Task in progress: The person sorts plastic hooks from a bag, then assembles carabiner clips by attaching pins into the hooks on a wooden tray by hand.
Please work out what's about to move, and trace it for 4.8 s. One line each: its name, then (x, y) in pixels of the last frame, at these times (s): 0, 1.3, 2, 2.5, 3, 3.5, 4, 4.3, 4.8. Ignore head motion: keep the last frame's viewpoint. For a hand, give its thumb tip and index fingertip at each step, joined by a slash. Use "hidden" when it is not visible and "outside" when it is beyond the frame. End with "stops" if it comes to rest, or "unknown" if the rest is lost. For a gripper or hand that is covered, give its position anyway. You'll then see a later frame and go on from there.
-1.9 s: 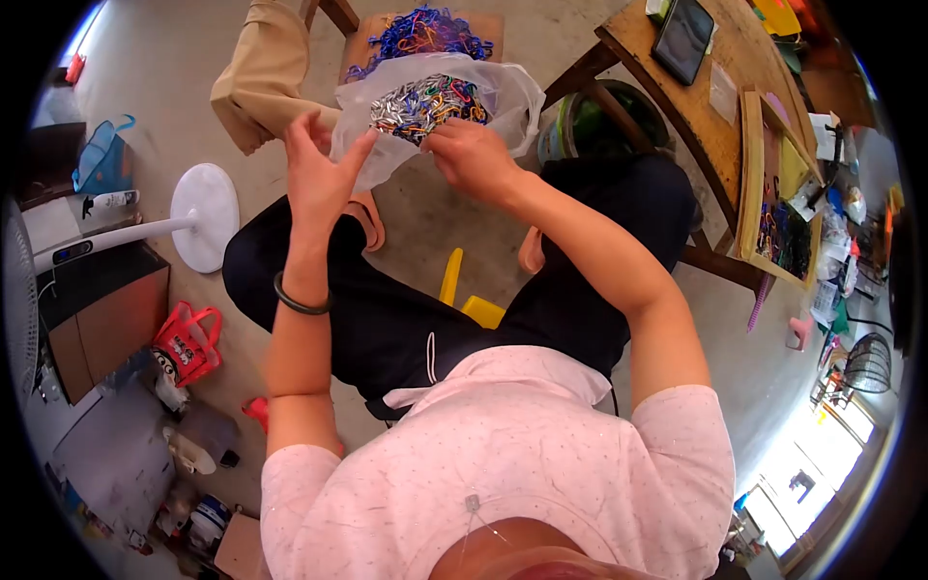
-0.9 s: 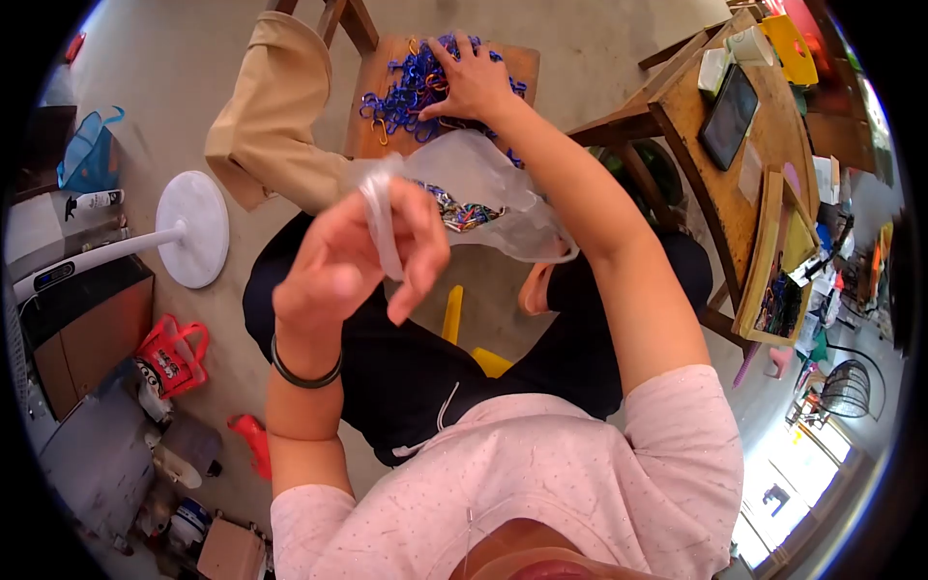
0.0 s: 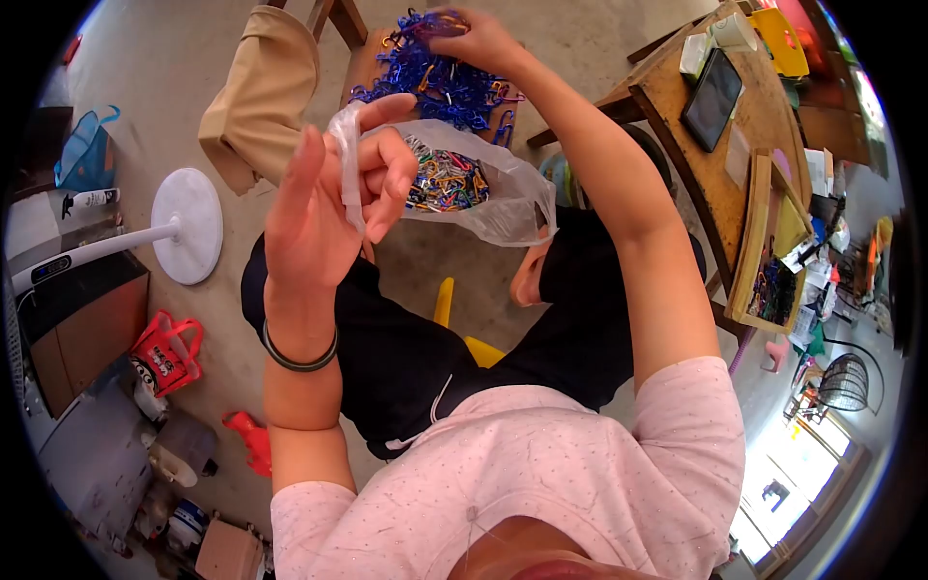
translucent plastic bag of hooks: (457, 181) (394, 235) (390, 233) (412, 201) (415, 206) (426, 201) (456, 172) (491, 179) (475, 284)
large bunch of blue, pink and gold hooks: (439, 70) (501, 260) (451, 182) (438, 183) (427, 185) (427, 185) (427, 185) (427, 185) hidden
left hand: (284, 121)/(407, 101) (292, 144)/(389, 155) (283, 141)/(382, 139) (289, 117)/(401, 115) (270, 124)/(387, 116) (270, 145)/(378, 141) (264, 165)/(387, 139) (229, 260)/(444, 144) (394, 371)/(491, 250)
right hand: (429, 50)/(425, 23) (506, 248)/(440, 178) (441, 181)/(409, 149) (393, 204)/(386, 170) (375, 171)/(372, 139) (505, 146)/(491, 124) (495, 136)/(523, 90) (507, 126)/(526, 96) (508, 283)/(506, 261)

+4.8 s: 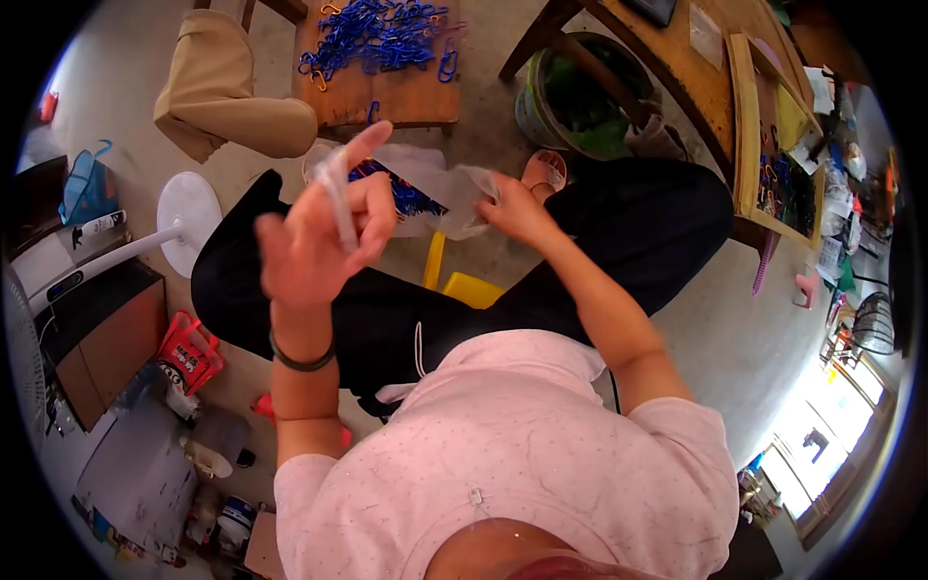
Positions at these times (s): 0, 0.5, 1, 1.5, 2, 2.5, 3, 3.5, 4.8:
translucent plastic bag of hooks: (413, 191) (428, 179) (417, 170) (423, 168) (414, 167) stops
bunch of blue hooks: hidden hidden hidden hidden hidden (365, 32) (366, 24) (355, 34) (396, 44)
left hand: (237, 226)/(381, 130) (392, 181)/(393, 182) (384, 168)/(369, 172) (390, 175)/(388, 159) (378, 177)/(371, 155) (321, 86)/(304, 59) (365, 67)/(358, 41) (375, 136)/(368, 136) (411, 170)/(395, 158)
right hand: (476, 202)/(473, 181) (479, 172)/(481, 172) (428, 198)/(415, 181) (452, 171)/(437, 156) (373, 126)/(362, 119) (418, 50)/(412, 39) (368, 66)/(384, 19) (356, 92)/(352, 44) (390, 12)/(387, 14)

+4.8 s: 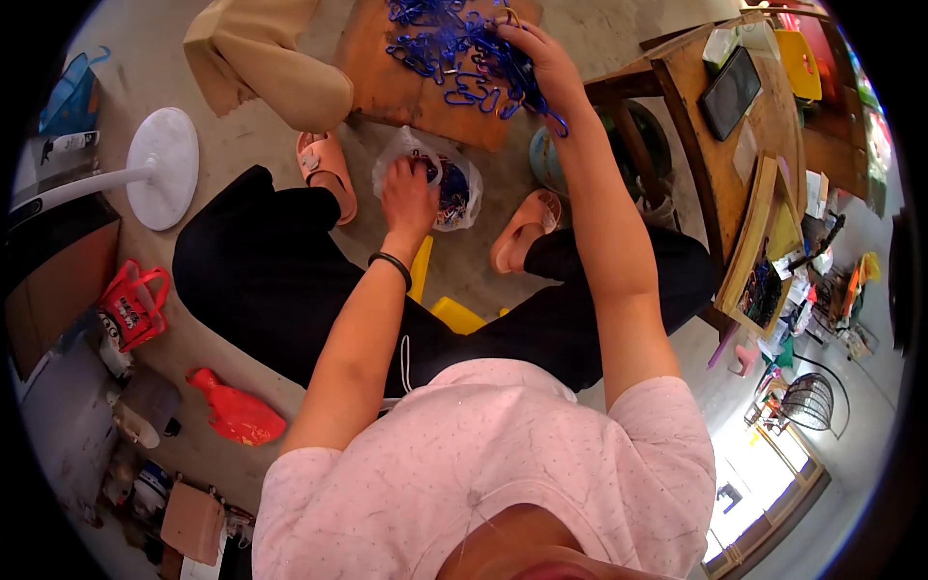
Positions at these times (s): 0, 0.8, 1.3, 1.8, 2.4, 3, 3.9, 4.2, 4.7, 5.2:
bunch of blue hooks: (493, 65) (436, 195) (428, 185) hidden hidden hidden hidden hidden hidden hidden
bunch of blue hooks: hidden (436, 38) (436, 38) (436, 38) (433, 43) (444, 57) (427, 51) (435, 36) (486, 57) (463, 181)
left hand: (433, 186)/(421, 169) (385, 199)/(385, 202) (397, 199)/(396, 202) (414, 124)/(405, 108) (405, 9)/outside (389, 81)/(398, 31) (421, 58)/(422, 36) (401, 130)/(407, 116) (445, 191)/(415, 171) (404, 190)/(397, 196)
right hand: (502, 28)/(489, 26) (437, 187)/(431, 190) (443, 174)/(438, 174) (500, 116)/(515, 98) outside (457, 113)/(477, 40) (423, 57)/(425, 32) (421, 34)/(434, 17) (465, 38)/(465, 35) (439, 187)/(445, 181)

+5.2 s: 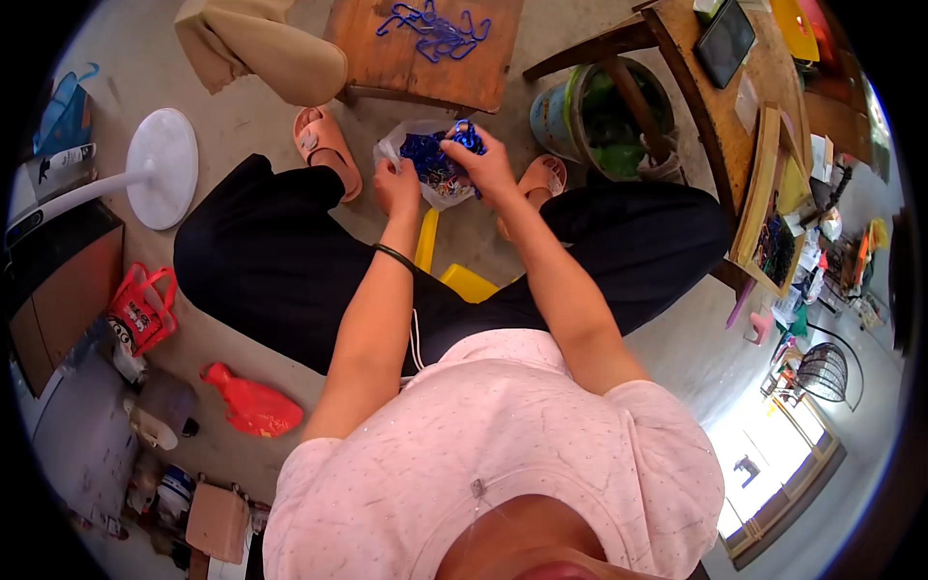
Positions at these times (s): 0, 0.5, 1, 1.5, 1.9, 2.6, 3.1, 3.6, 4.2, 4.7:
bunch of blue hooks: (464, 142) (422, 156) hidden hidden hidden hidden hidden hidden hidden hidden
small bunch of blue hooks: (435, 30) (435, 30) (434, 26) (427, 36) (413, 68) (417, 80) (406, 95) (418, 107) (439, 141) (562, 228)
left hand: (405, 158)/(399, 165) (403, 159)/(393, 164) (403, 64)/(386, 37) (423, 65)/(422, 58) (421, 91)/(449, 98) (421, 85)/(447, 89) (418, 90)/(436, 90) (427, 93)/(440, 95) (425, 110)/(446, 106) (533, 245)/(577, 177)
right hand: (439, 147)/(446, 142) (416, 146)/(421, 130) (444, 53)/(469, 8) (428, 16)/outside (424, 58)/(413, 46) (455, 66)/(436, 64) (403, 71)/(391, 70) (438, 63)/(422, 66) (510, 131)/(477, 127) (591, 177)/(553, 156)

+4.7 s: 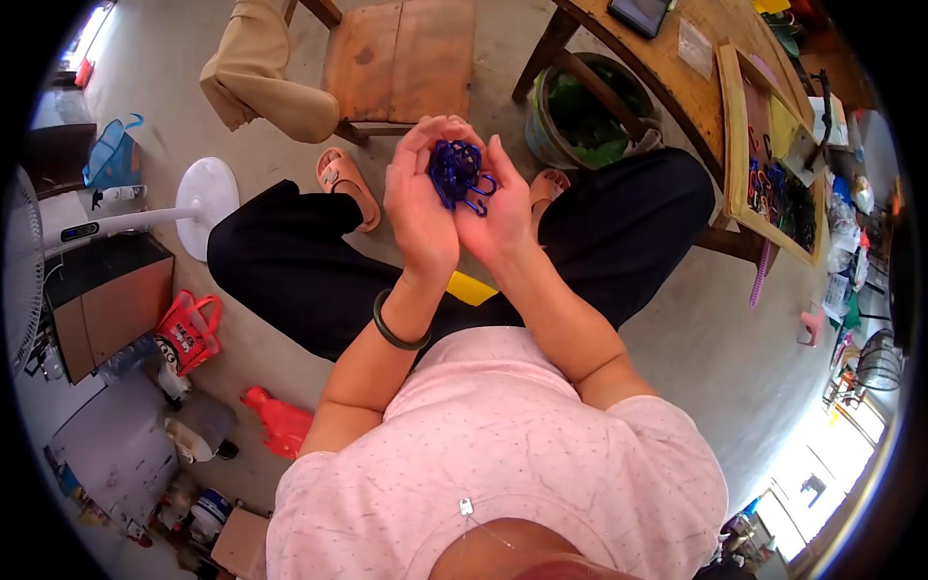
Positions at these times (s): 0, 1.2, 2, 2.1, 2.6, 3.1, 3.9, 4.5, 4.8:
translucent plastic bag of hooks: (437, 181) (437, 181) (432, 180) (434, 181) (439, 183) (468, 206) (509, 212) (470, 200) (472, 194)
small bunch of blue hooks: (460, 173) (495, 187) (435, 179) hidden hidden hidden hidden hidden hidden
left hand: (387, 165)/(443, 121) (406, 188)/(404, 186) (411, 181)/(406, 189) (412, 181)/(409, 192) (423, 194)/(414, 205) (442, 198)/(431, 192) (474, 240)/(460, 232) (418, 202)/(424, 207) (441, 207)/(444, 208)
right hand: (500, 135)/(455, 124) (524, 161)/(492, 151) (464, 164)/(458, 164) (462, 167)/(460, 164) (450, 195)/(467, 170) (446, 171)/(452, 172) (450, 212)/(447, 212) (469, 200)/(473, 201) (448, 218)/(455, 217)

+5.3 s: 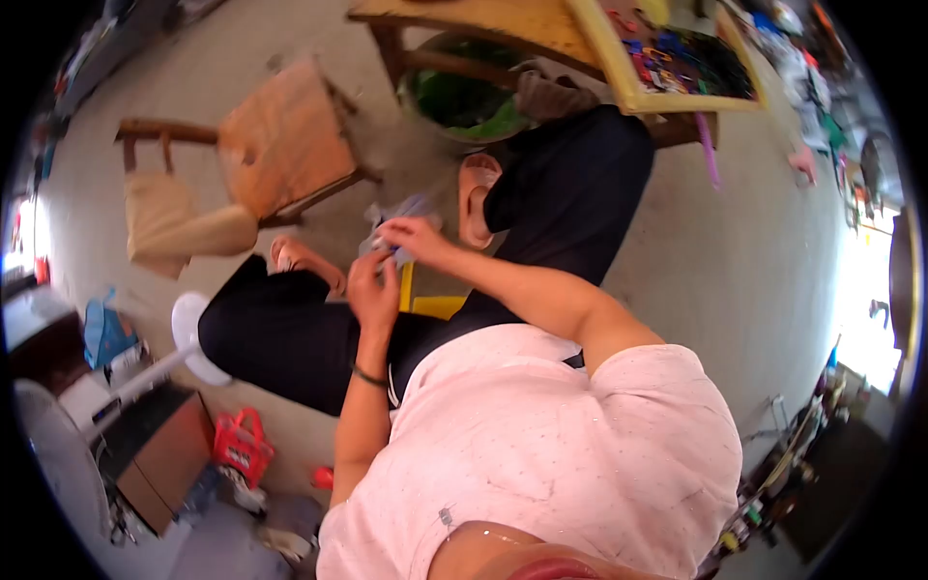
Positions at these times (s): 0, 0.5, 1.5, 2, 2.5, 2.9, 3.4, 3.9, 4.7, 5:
translucent plastic bag of hooks: (402, 226) (403, 215) (733, 292) (676, 260) (680, 238) hidden hidden hidden hidden hidden
left hand: (388, 259)/(384, 253) (330, 287)/(328, 268) (248, 349)/(252, 335) (385, 258)/(395, 240) (471, 51)/(475, 45) (370, 81)/(376, 49) (263, 161)/(253, 137) (228, 180)/(224, 168) (277, 173)/(264, 142) (386, 123)/(381, 87)
right hand: (381, 235)/(376, 234) (521, 279)/(468, 263) (743, 250)/(738, 249) (677, 256)/(674, 255) (734, 242)/(731, 243) (516, 192)/(516, 178) (411, 202)/(415, 200) (407, 194)/(410, 192) (438, 190)/(441, 192) (492, 149)/(501, 152)

